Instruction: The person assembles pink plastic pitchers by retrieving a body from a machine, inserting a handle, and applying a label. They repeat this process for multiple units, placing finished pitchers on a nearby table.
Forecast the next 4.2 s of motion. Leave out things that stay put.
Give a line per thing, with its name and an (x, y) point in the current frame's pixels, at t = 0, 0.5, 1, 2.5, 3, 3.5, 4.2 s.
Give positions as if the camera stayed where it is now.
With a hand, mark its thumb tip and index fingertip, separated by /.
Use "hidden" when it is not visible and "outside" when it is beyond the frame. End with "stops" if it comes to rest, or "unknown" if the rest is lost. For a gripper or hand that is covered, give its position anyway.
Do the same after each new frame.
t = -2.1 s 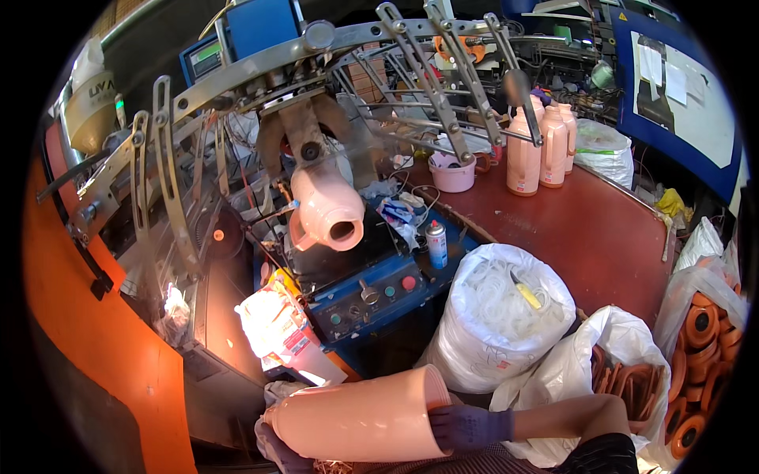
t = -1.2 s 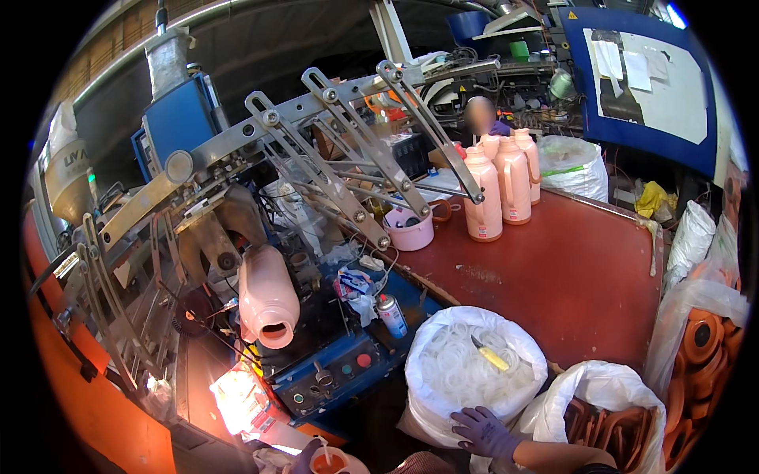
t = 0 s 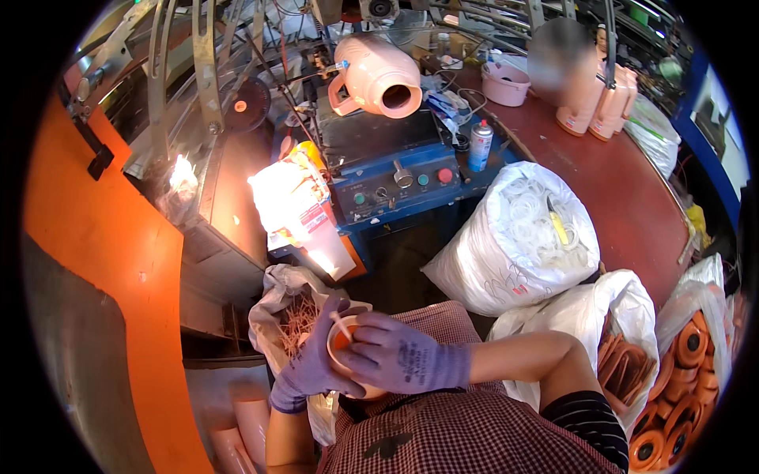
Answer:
pink plastic pitcher: (359, 355) (353, 362) (268, 338) (366, 319) (365, 315) (376, 317) (330, 324)
translucent white sealing ring: hidden hidden hidden (386, 271) (374, 326) (398, 330) hidden
left hand: (363, 395)/(333, 291) (369, 401)/(337, 324) (234, 344)/(170, 321) (381, 339)/(339, 294) (405, 336)/(369, 299) (415, 345)/(386, 302) (335, 333)/(271, 294)
right hand: (358, 371)/(339, 354) (363, 398)/(350, 385) (517, 235)/(518, 231) (387, 295)/(387, 281) (393, 348)/(377, 337) (407, 343)/(394, 336) (411, 315)/(385, 304)

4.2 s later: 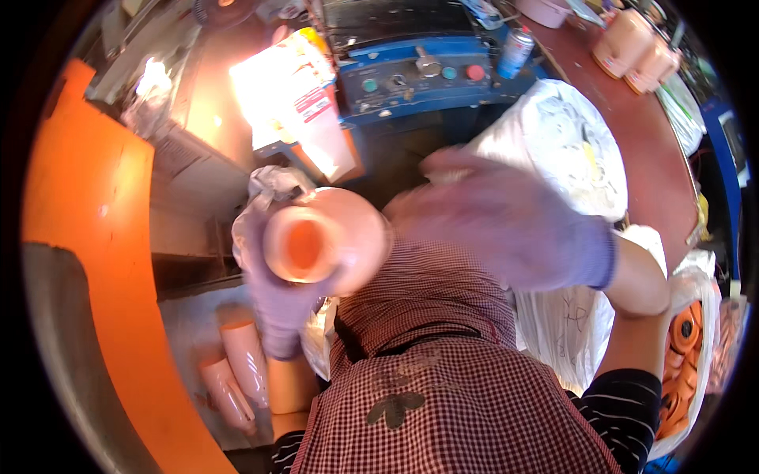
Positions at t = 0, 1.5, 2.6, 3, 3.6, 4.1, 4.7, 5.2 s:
pink plastic pitcher: (332, 241) (269, 233) outside outside outside outside outside outside
pink plastic pitcher: hidden outside (553, 275) (561, 270) (575, 156) (610, 112) stops
left hand: (339, 252)/(253, 203) (227, 280)/(158, 241) outside outside outside outside stops
right hand: (455, 236)/(423, 217) (549, 95)/(520, 37) (550, 281)/(568, 216) (558, 271)/(573, 212) (664, 174)/(649, 169) (561, 41)/(547, 19) outside outside

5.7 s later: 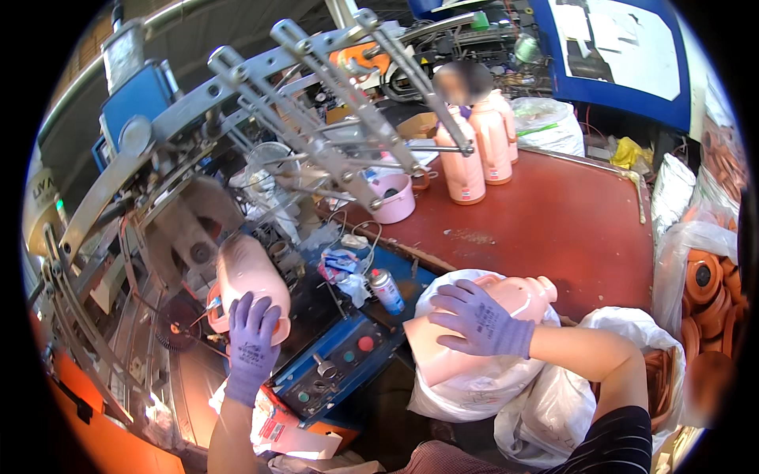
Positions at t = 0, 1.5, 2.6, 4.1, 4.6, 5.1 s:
pink plastic pitcher: (251, 282) (254, 293) stops
pink plastic pitcher: (477, 328) (481, 333) outside (403, 464) outside outside
round orange base cap: hidden hidden hidden (442, 373) (448, 407) (439, 403)
left hand: (274, 332)/(276, 311) (271, 337)/(276, 308) outside/(331, 444) outside outside outside
right hand: (445, 340)/(436, 320) (544, 288)/(554, 273) (677, 342)/(694, 317) (462, 407)/(455, 368) (474, 439)/(458, 404) (448, 415)/(448, 405)

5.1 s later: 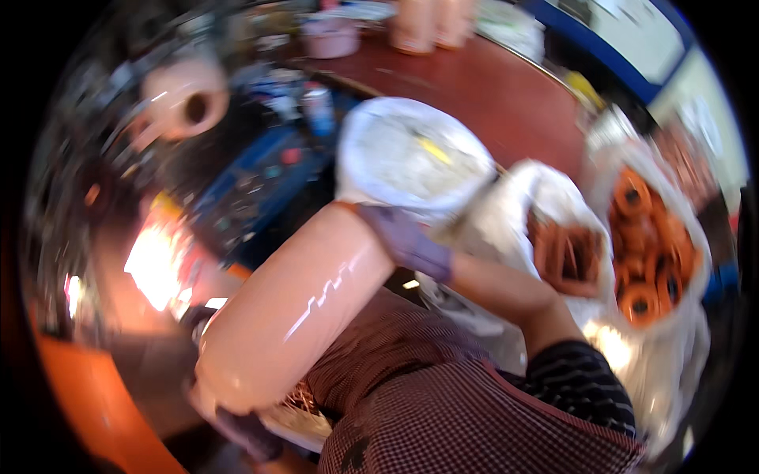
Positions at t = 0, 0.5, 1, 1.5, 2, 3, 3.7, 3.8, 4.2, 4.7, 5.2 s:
pink plastic pitcher: (293, 308) (300, 347) (299, 344) (319, 350) (328, 355) (311, 367) (331, 357) (331, 357) (335, 328) (418, 72) (465, 53)
round orange base cap: (356, 213) (389, 320) (392, 323) hidden hidden hidden hidden hidden hidden hidden hidden
orange U-shaped handle: hidden hidden (542, 198) (517, 74) (310, 245) (240, 257) (278, 255) (275, 252) (235, 257) (336, 130) hidden
left hand: (211, 398)/(204, 374) (240, 360)/(209, 328) (262, 362)/(205, 310) (318, 376)/(258, 329) (345, 354)/(295, 328) (301, 387)/(234, 375) (301, 339)/(310, 312) (307, 330)/(309, 309) (244, 342)/(269, 322) (229, 255)/(233, 244) (268, 417)/(269, 415)
right hand: (367, 225)/(365, 219) (555, 223)/(547, 216) (524, 156)/(515, 151) (442, 96)/(451, 82) (272, 326)/(265, 319) (271, 278)/(280, 291) (343, 254)/(341, 259) (341, 256)/(339, 262) (324, 241)/(326, 240) (456, 150)/(456, 137) (477, 59)/(486, 62)

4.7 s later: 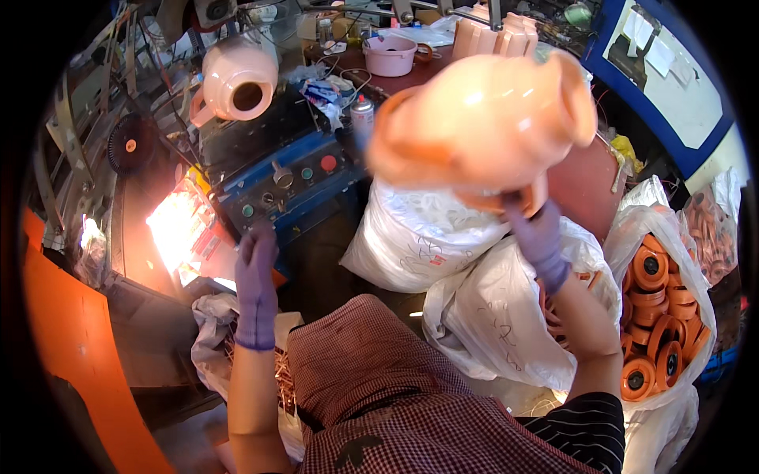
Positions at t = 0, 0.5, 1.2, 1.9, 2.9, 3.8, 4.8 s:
pink plastic pitcher: (486, 122) (541, 113) (500, 68) stops
pink plastic pitcher: hidden hidden (240, 460) (208, 434) (265, 376) (229, 373) (299, 365)
small red and white label: hidden hidden hidden hidden hidden (335, 304) (329, 323)
thin pink plastic sprue: hidden hidden hidden hidden (288, 464) (309, 473) (260, 446)
left hand: (263, 233)/(269, 225) (241, 393)/(243, 391) (257, 464)/(229, 468) (240, 459)/(194, 453) (238, 408)/(241, 404) (240, 397)/(246, 389) (294, 410)/(280, 396)
right hand: (502, 203)/(506, 190) (544, 118)/(553, 123) (525, 131)/(528, 132) (215, 238)/(205, 233) (222, 255)/(220, 248) (340, 296)/(339, 292) (336, 316)/(338, 316)

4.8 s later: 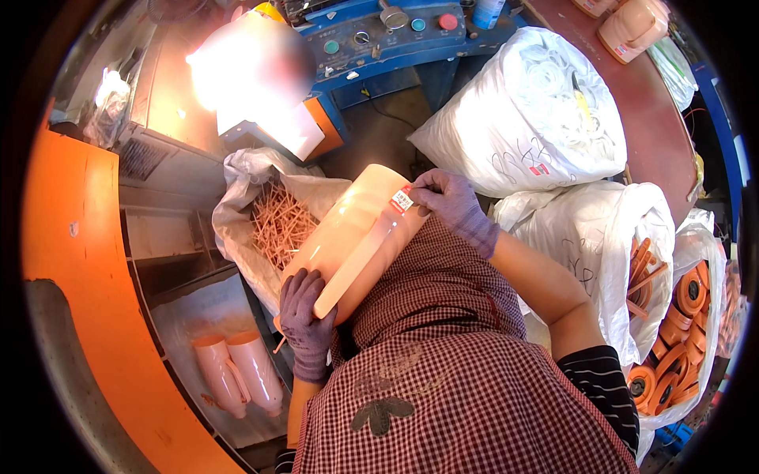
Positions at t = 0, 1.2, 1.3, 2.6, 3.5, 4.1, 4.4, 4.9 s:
pink plastic pitcher: (353, 245) (264, 255) (265, 266) (201, 248) (323, 232) (328, 228) (333, 221) (331, 217)
translucent white sealing ring: hidden hidden hidden hidden (376, 235) (368, 237) (371, 233) (305, 227)
thin pink plastic sprue: (280, 344) (154, 238) (184, 240) hidden hidden hidden hidden hidden
left hand: (332, 300)/(320, 281) (192, 284)/(178, 197) (229, 294)/(189, 186) (214, 263)/(125, 251) (405, 249)/(359, 197) (401, 249)/(345, 191) (408, 248)/(356, 192) (413, 241)/(377, 169)
right hand: (414, 194)/(415, 195) (408, 265)/(382, 242) (399, 284)/(358, 269) (548, 100)/(551, 101) (391, 258)/(367, 250) (382, 258)/(359, 250) (379, 248)/(366, 241) (411, 225)/(399, 223)

